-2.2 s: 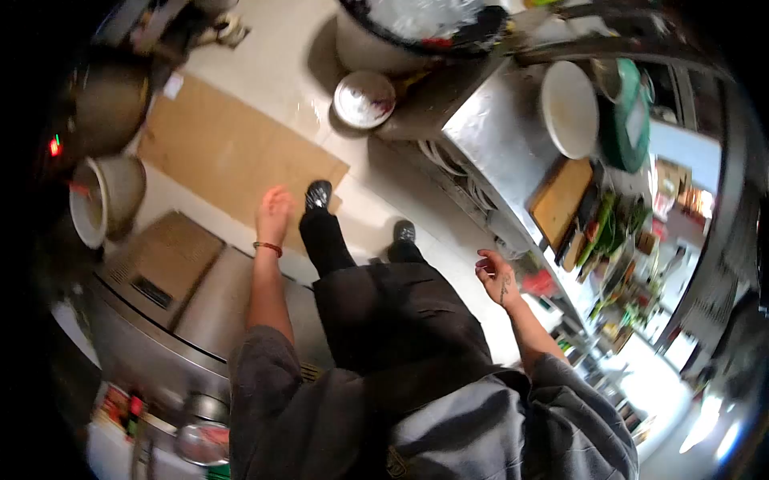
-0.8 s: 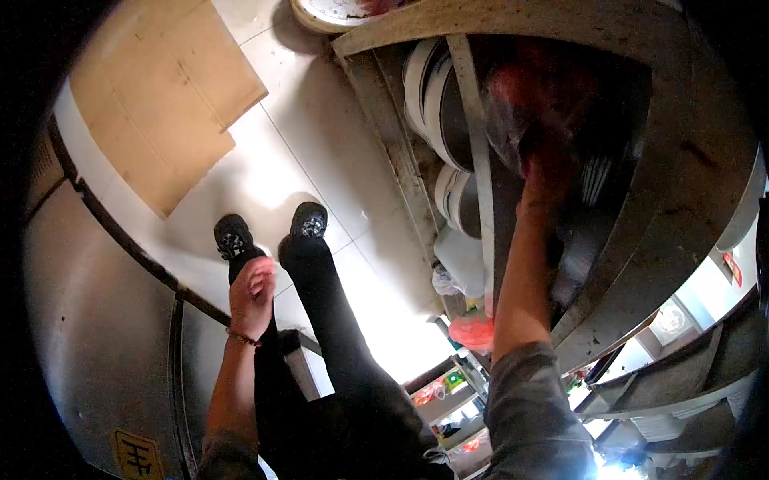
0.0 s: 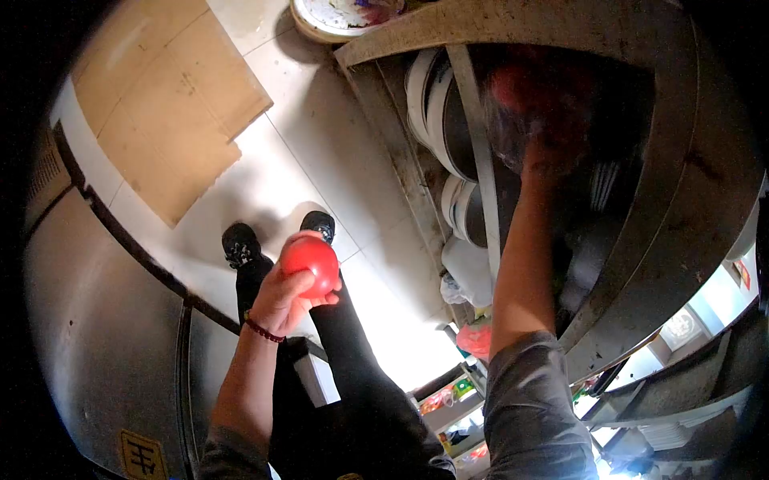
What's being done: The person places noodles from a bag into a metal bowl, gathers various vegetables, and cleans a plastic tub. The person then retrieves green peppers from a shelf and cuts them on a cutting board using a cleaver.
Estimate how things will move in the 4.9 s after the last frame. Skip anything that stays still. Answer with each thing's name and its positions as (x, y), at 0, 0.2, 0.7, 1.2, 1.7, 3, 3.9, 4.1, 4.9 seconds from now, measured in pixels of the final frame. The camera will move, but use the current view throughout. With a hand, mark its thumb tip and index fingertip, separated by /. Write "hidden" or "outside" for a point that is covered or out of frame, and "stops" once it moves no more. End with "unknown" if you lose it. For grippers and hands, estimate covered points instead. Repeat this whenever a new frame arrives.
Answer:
large red tomato: (310, 265) (327, 270) (362, 208) (294, 222) (253, 264) (733, 299) hidden hidden hidden
pair of red tomatoes: hidden hidden (485, 243) (352, 268) (307, 302) (712, 333) hidden hidden hidden
red tomato: hidden hidden hidden hidden hidden (714, 324) (693, 233) stops
left hand: (310, 272)/(317, 235) (332, 283)/(338, 249) (326, 205)/(392, 189) (238, 235)/(322, 181) (210, 284)/(278, 227) (743, 294)/(731, 290) unknown
right hand: (540, 113)/(560, 104) (526, 96)/(549, 83) (508, 293)/(490, 225) (544, 139)/(547, 125) (480, 77)/(508, 62) (724, 329)/(718, 316) (720, 261)/(715, 257) (704, 299)/(702, 294) unknown

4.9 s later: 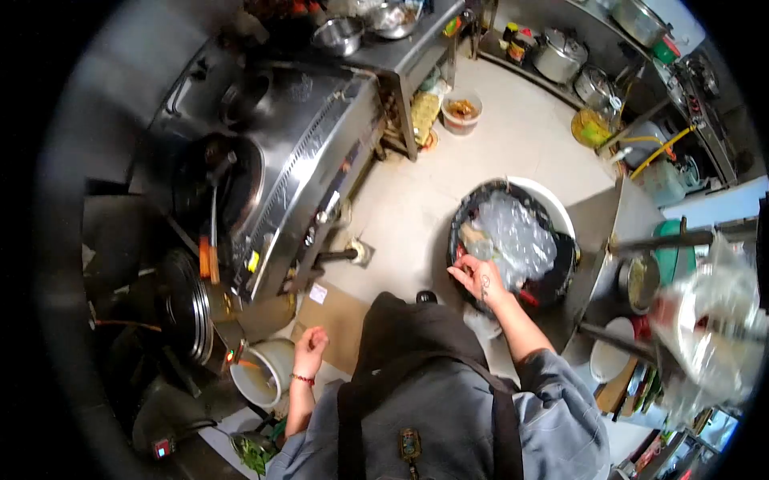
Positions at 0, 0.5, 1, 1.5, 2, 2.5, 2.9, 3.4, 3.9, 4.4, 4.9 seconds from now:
left hand: (325, 339)/(322, 329) (346, 144)/(350, 136) (501, 63)/(510, 63) (543, 50)/(544, 53) (644, 95)/(647, 101) (683, 152)/(684, 159) (713, 212)/(714, 220) (720, 247)/(718, 255) (724, 271)/(722, 278) (737, 306)/(736, 312) (742, 340)/(742, 345)
right hand: (453, 270)/(460, 269) (472, 197)/(474, 201) (498, 191)/(496, 191) (579, 148)/(579, 154) (587, 141)/(584, 145) (679, 188)/(680, 192) (687, 214)/(688, 231) (682, 225)/(682, 238) (712, 268)/(712, 272) (729, 314)/(728, 318) (740, 328)/(740, 332)

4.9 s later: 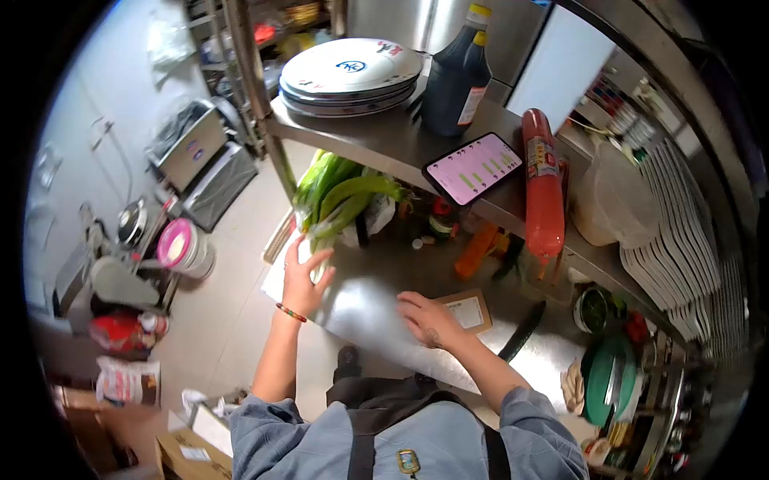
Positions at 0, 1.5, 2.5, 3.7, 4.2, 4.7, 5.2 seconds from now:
plastic bag of green peppers: (336, 196) (324, 194) stops
left hand: (331, 272)/(328, 253) (291, 208)/(290, 208) (301, 235)/(302, 221) (254, 260)/(254, 264) (242, 281)/(242, 284) (245, 287)/(241, 293) (245, 298)/(244, 310)
right hand: (406, 323)/(399, 311) (364, 189)/(359, 173) (386, 294)/(392, 295) (428, 235)/(444, 212) (430, 208)/(443, 180) (437, 203)/(445, 178) unknown

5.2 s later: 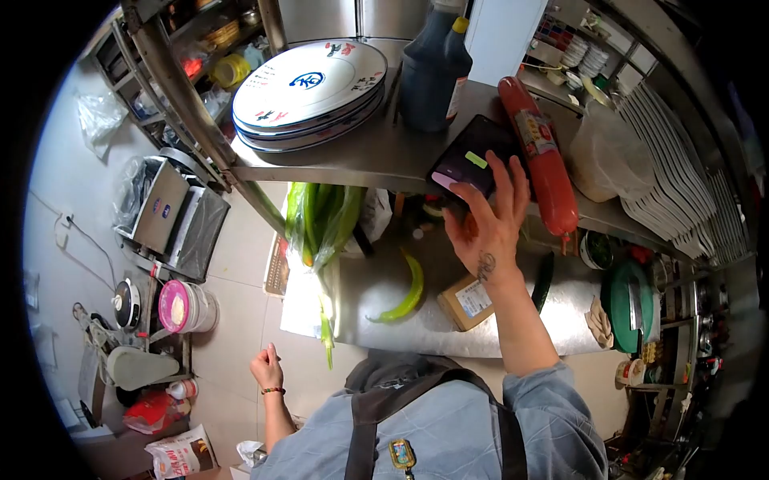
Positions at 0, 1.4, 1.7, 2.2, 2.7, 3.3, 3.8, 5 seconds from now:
plastic bag of green peppers: (322, 220) (322, 220) (322, 220) (312, 217) (319, 216) (323, 220) (321, 218) (303, 214)
left hand: (272, 347)/(275, 358) (294, 370)/(293, 374) (296, 364)/(294, 365) (311, 272)/(308, 262) (324, 259)/(293, 245) (327, 277)/(316, 265) (327, 275)/(323, 271) (317, 275)/(310, 255)

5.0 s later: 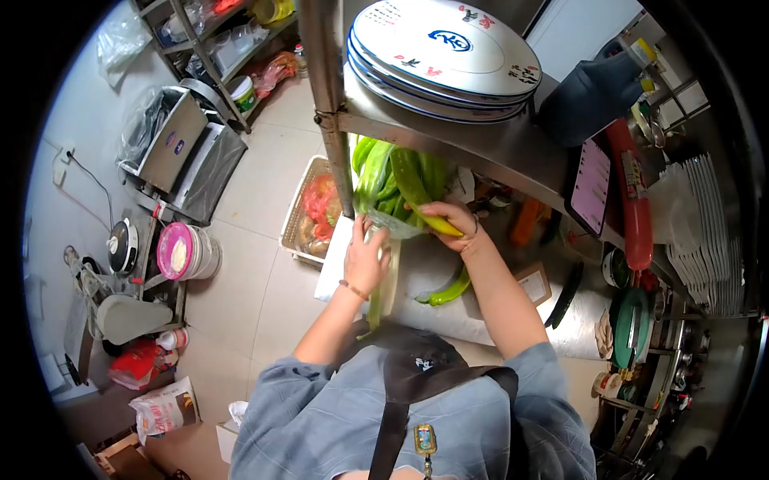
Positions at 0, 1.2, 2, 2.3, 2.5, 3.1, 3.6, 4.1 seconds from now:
yellow-tipped green pepper: (416, 194) (471, 276) (494, 282) stops
long straight green pepper: hidden (477, 244) (497, 259) stops
long wrinkled green pepper: hidden hidden (377, 230) (382, 232) (390, 218) (295, 220) (393, 293) (463, 267)
left hand: (389, 251)/(387, 230) (426, 194)/(412, 186) (345, 300)/(353, 292) (370, 305)/(370, 290) (383, 282)/(381, 267) (251, 279)/(252, 300) (344, 316)/(336, 321) (443, 300)/(438, 276)
right hand: (425, 207)/(411, 194) (463, 309)/(480, 287) (574, 244)/(601, 223) (576, 243)/(604, 222) (580, 246)/(608, 225) (575, 244)/(602, 222) (572, 240)/(593, 218) (572, 242)/(591, 218)

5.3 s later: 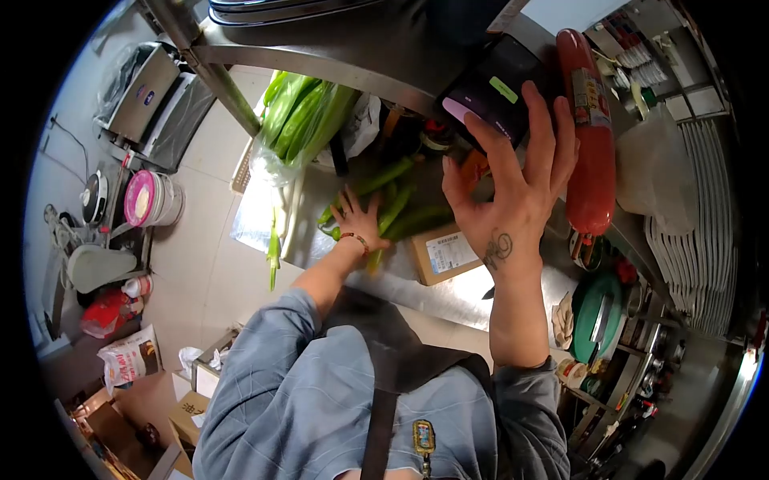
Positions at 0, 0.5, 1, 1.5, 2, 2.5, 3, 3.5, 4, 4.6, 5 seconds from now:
yellow-tipped green pepper: (411, 223) (408, 218) (378, 224) (460, 303) (552, 355) (563, 316) stops
long straight green pepper: (379, 181) (389, 182) (386, 216) (501, 304) (611, 366) (620, 316) (651, 357) (666, 384) (670, 386) (670, 372) (669, 366)
long wrinkled green pepper: (389, 210) (391, 207) (367, 209) (420, 270) (547, 332) (564, 303) stops
left hand: (386, 244)/(378, 192) (377, 243)/(372, 190) (362, 231)/(371, 183) (404, 312)/(413, 259) (528, 358)/(550, 321) (560, 309)/(570, 287) (601, 350)/(605, 335) (613, 384)/(617, 377) (623, 380)/(627, 376) (631, 357)/(633, 353) (626, 356)/(628, 354)

